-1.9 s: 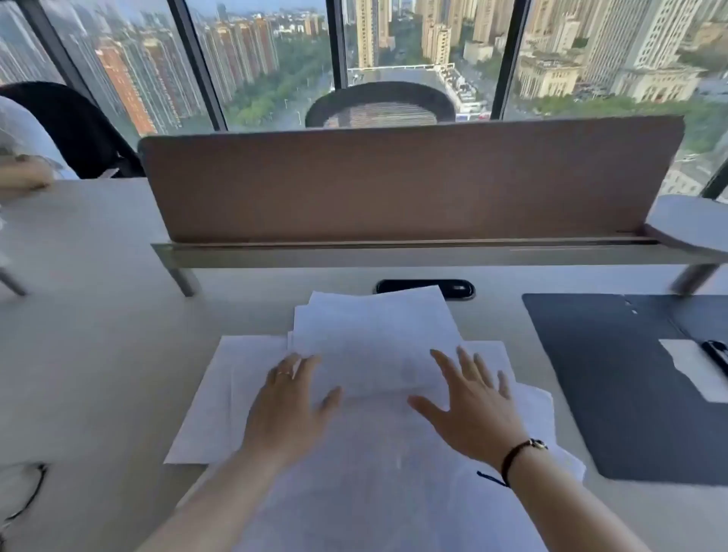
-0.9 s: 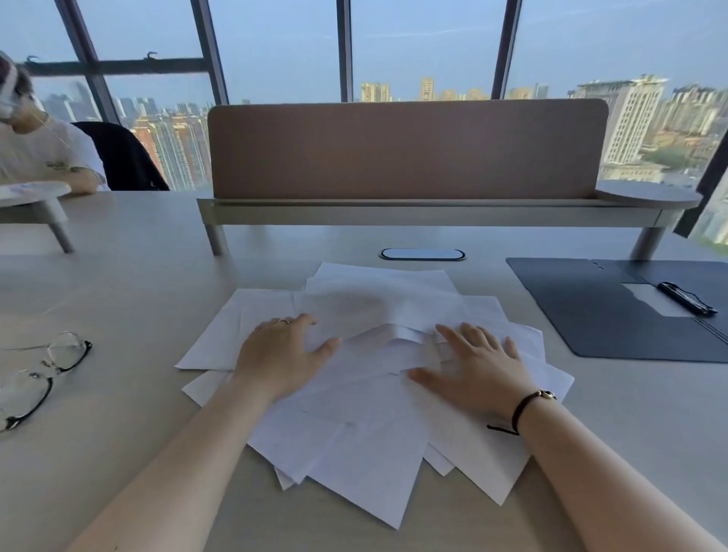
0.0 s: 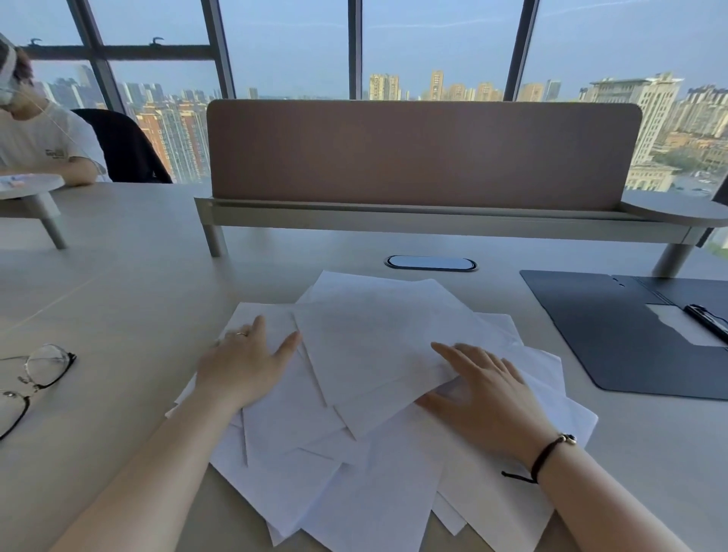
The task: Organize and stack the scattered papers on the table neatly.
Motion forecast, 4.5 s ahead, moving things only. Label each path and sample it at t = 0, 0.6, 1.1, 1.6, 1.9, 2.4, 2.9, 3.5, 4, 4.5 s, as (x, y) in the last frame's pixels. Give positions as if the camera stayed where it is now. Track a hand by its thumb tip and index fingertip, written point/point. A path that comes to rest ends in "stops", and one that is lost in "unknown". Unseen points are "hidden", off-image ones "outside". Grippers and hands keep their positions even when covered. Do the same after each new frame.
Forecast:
stack of white papers: (375, 393) (378, 397) (378, 398) (370, 399) (365, 405) (369, 397) (383, 412) (382, 414) (387, 414) (400, 417)
left hand: (293, 332)/(259, 317) (295, 347)/(268, 318) (309, 357)/(285, 322) (295, 335)/(277, 321) (285, 331)/(259, 319) (318, 356)/(293, 325) (325, 363)/(293, 325) (332, 329)/(299, 287) (287, 310)/(285, 317) (357, 384)/(357, 352)
right hand: (419, 388)/(432, 338) (433, 382)/(452, 337) (440, 371)/(470, 335) (423, 370)/(443, 340) (468, 386)/(498, 350) (428, 391)/(451, 345) (447, 383)/(488, 348) (423, 395)/(454, 336) (423, 402)/(451, 336) (430, 392)/(467, 323)

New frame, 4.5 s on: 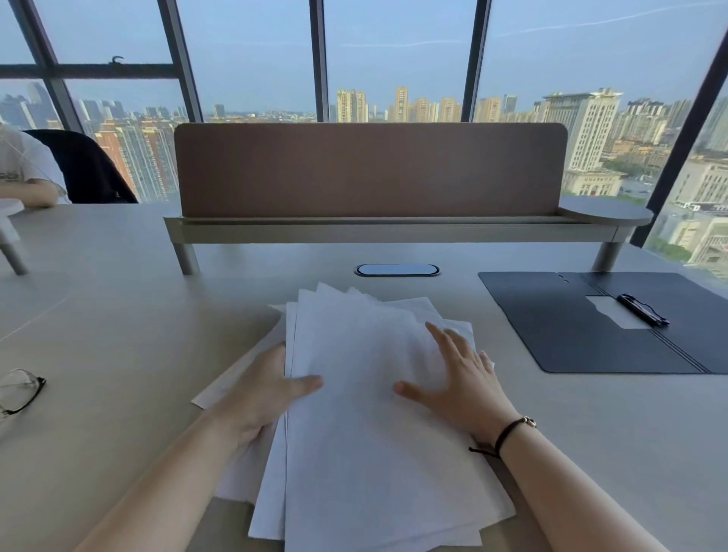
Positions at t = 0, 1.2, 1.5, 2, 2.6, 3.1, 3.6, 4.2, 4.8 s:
stack of white papers: (370, 410) (376, 310) (374, 335) (372, 358) (304, 385) (324, 404) (352, 369) (323, 366) (304, 348)
left hand: (328, 383)/(328, 354) (313, 302)/(299, 282) (295, 316)/(293, 279) (314, 320)/(316, 302) (260, 350)/(267, 356) (279, 369)/(284, 364) (274, 342)/(286, 331) (280, 347)/(266, 327) (240, 338)/(248, 340)
right hand: (395, 384)/(428, 321) (434, 313)/(430, 299) (450, 317)/(445, 273) (416, 306)/(409, 291) (457, 321)/(447, 345) (403, 348)/(406, 364) (414, 335)/(398, 333) (419, 328)/(416, 324) (385, 368)/(423, 347)

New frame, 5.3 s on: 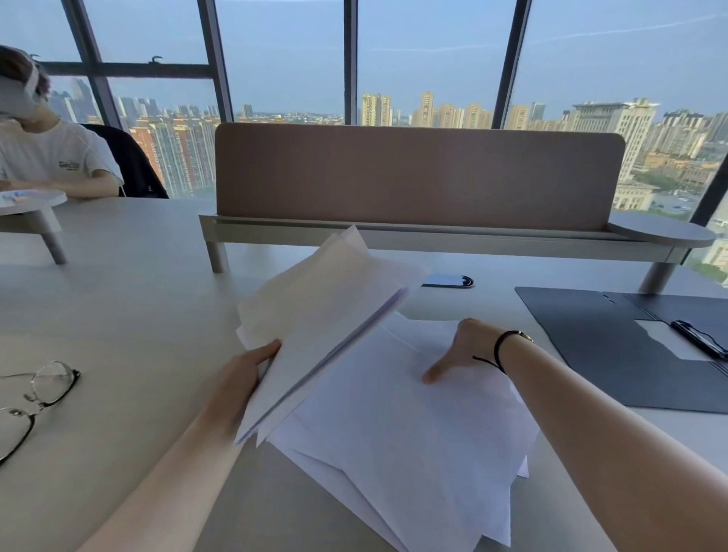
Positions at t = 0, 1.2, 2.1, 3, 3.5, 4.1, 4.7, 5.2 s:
stack of white papers: (341, 353) (370, 373) (332, 365) (338, 373) (353, 388) (369, 411) (409, 367) (442, 331)
left hand: (285, 342)/(296, 352) (291, 340)/(301, 336) (262, 359)/(276, 348) (278, 337)/(263, 318) (287, 338)/(271, 317) (313, 364)/(313, 357) (333, 325)/(324, 305) (391, 248)/(379, 234)
right hand: (421, 384)/(460, 359) (447, 361)/(438, 347) (421, 399)/(462, 379) (412, 397)/(472, 391) (419, 374)/(425, 394) (458, 382)/(445, 382) (490, 331)/(480, 318) (515, 258)/(512, 246)

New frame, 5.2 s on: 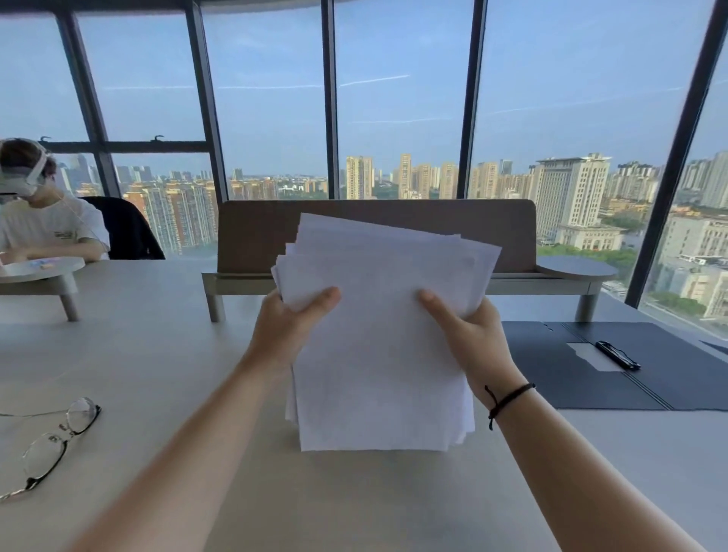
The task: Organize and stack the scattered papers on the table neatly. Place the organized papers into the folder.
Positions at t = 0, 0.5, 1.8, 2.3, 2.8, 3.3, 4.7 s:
stack of white papers: (381, 341) (385, 340) (377, 350) (370, 356) (365, 363) (362, 365) (381, 343)
left hand: (343, 289)/(338, 281) (347, 350)/(349, 351) (331, 344)/(335, 337) (328, 282)/(337, 234) (308, 282)/(320, 255) (303, 278)/(319, 250) (350, 426)/(342, 403)
right hand: (423, 292)/(425, 284) (441, 321)/(431, 318) (422, 314)/(415, 313) (421, 281)/(412, 239) (418, 277)/(414, 262) (424, 293)/(412, 254) (401, 406)/(400, 408)

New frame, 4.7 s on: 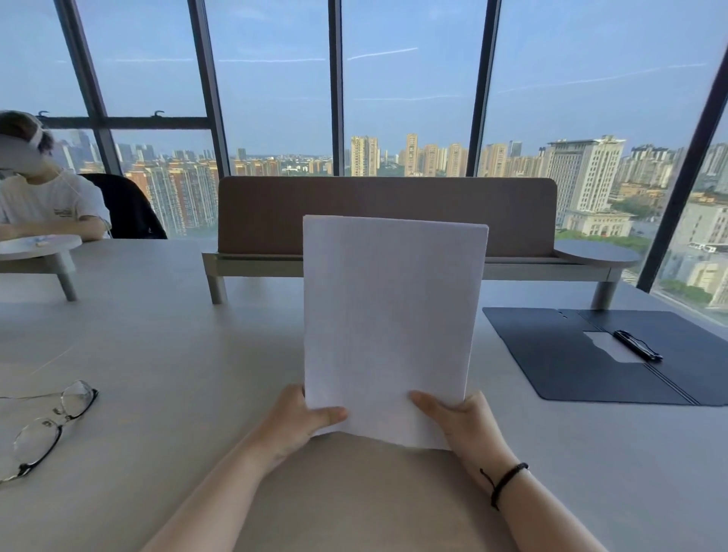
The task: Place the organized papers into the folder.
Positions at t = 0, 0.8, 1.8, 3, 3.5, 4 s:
stack of white papers: (390, 330) (378, 308) (373, 358) (524, 303) (521, 323) (513, 325)
left hand: (357, 418)/(349, 392) (301, 335)/(302, 313) (290, 365)/(300, 352) (477, 318)/(500, 313) unknown
right hand: (411, 397)/(410, 399) (469, 349)/(459, 336) (429, 382)/(424, 363) (580, 349)/(566, 351) (561, 349)/(550, 352) (557, 354)/(553, 358)

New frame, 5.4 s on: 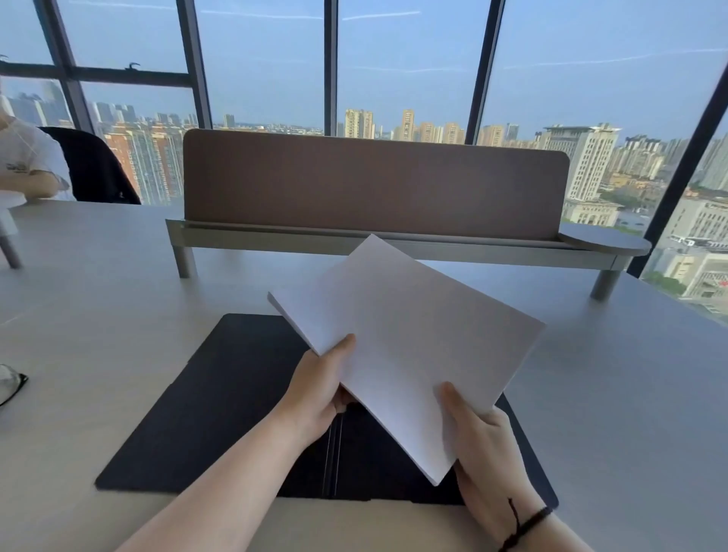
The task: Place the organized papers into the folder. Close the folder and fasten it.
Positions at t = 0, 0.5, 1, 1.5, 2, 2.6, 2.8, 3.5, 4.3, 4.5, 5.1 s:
stack of white papers: (407, 341) (397, 390) (441, 384) (447, 398) (448, 397) (431, 407) (428, 409) (423, 413) (422, 415) (422, 415) (411, 395)
left hand: (357, 337)/(368, 342) (346, 357)/(359, 351) (337, 344)/(351, 367) (362, 377)/(346, 354) (352, 380)/(336, 390) (345, 375)/(334, 395) (356, 382)/(337, 391) (356, 377)/(336, 388) (358, 380)/(344, 394) (357, 379)/(342, 396) (323, 363)/(302, 354)
right hand: (438, 387)/(420, 390) (467, 363)/(439, 377) (482, 373)/(468, 382) (488, 379)/(476, 385) (489, 380)/(474, 385) (469, 378)/(455, 381) (466, 377)/(454, 378) (484, 384)/(478, 396) (459, 382)/(461, 380) (459, 379)/(473, 373) (414, 416)/(419, 378)

